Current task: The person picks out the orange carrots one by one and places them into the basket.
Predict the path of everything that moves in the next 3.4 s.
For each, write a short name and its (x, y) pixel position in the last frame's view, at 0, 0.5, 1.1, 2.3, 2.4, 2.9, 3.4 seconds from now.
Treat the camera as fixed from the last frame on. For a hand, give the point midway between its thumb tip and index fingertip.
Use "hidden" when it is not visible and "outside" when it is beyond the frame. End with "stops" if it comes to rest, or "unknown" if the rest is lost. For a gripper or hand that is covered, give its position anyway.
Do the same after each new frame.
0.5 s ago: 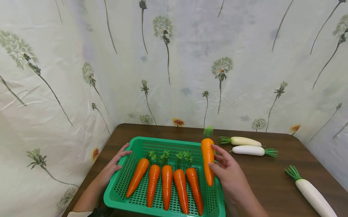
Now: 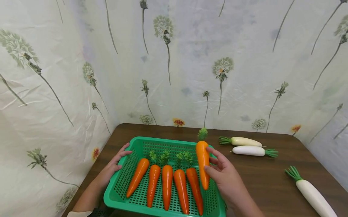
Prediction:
orange toy carrot: (203, 162) (195, 166) (193, 167) (189, 184) stops
right hand: (211, 154) (203, 157) (200, 159) (201, 160) (201, 160) (205, 159) (210, 161)

